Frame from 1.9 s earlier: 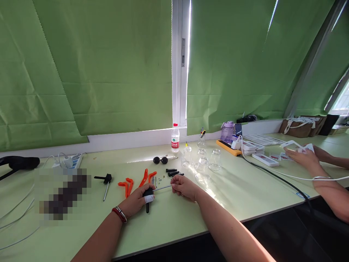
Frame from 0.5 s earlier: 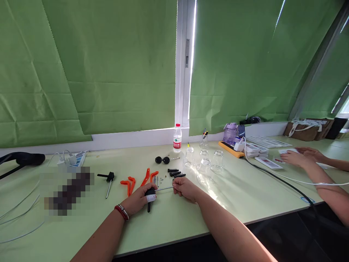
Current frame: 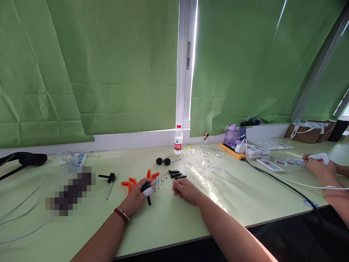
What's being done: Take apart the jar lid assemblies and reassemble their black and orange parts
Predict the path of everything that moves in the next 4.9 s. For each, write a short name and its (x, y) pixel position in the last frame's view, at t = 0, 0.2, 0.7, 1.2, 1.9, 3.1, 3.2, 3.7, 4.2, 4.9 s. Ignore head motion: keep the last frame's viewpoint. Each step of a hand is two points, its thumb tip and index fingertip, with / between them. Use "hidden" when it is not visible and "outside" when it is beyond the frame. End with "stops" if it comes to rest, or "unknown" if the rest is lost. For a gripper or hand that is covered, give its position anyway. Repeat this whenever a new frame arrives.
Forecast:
black knob assembly with metal rod: (147, 187) (142, 184) (142, 181) (173, 162) stops
black knob assembly with metal rod: (111, 178) (111, 178) (111, 178) (111, 178) (114, 168) (149, 188) (147, 189) (150, 191) stops
left hand: (152, 189)/(153, 186) (147, 183)/(146, 180) (144, 181)/(143, 176) (119, 187)/(119, 187) (120, 177)/(123, 170) (154, 189)/(154, 186) (153, 188)/(152, 188) (155, 189)/(153, 197) (154, 187)/(151, 198) (154, 186)/(150, 196)
right hand: (172, 182)/(174, 192) (158, 197)/(160, 200) (153, 187)/(155, 189) (177, 167)/(177, 168) (173, 167)/(175, 168) (165, 173)/(164, 176) (167, 174)/(166, 176) (171, 183)/(168, 185) (175, 191)/(172, 191) (176, 192)/(173, 194)

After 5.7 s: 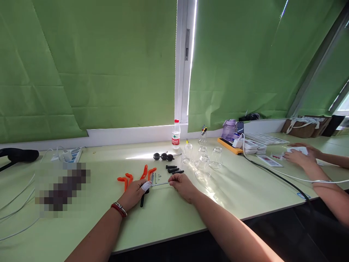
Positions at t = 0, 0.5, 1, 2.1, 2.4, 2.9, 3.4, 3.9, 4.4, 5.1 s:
left hand: (151, 182)/(148, 191) (154, 191)/(149, 192) stops
right hand: (170, 183)/(169, 183) (171, 182)/(170, 184) (170, 181)/(172, 186) (169, 177)/(173, 187) (169, 176)/(173, 187) (170, 174)/(172, 186) (169, 180)/(172, 185) stops

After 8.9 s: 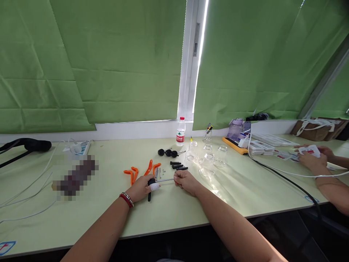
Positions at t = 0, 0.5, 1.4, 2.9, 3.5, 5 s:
black knob assembly with metal rod: (152, 181) (150, 179) (179, 154) (174, 155) stops
black plastic tube: hidden (181, 173) (181, 173) (181, 173) (168, 184) (156, 186)
left hand: (159, 185)/(156, 185) (157, 177)/(154, 181) (158, 186)/(151, 187) (157, 186)/(151, 187) (160, 191)/(160, 182) (157, 184)/(158, 186)
right hand: (173, 179)/(177, 182) (160, 189)/(166, 194) (183, 159)/(182, 160) (182, 162)/(179, 162) (169, 186)/(166, 184) (175, 178)/(169, 175)

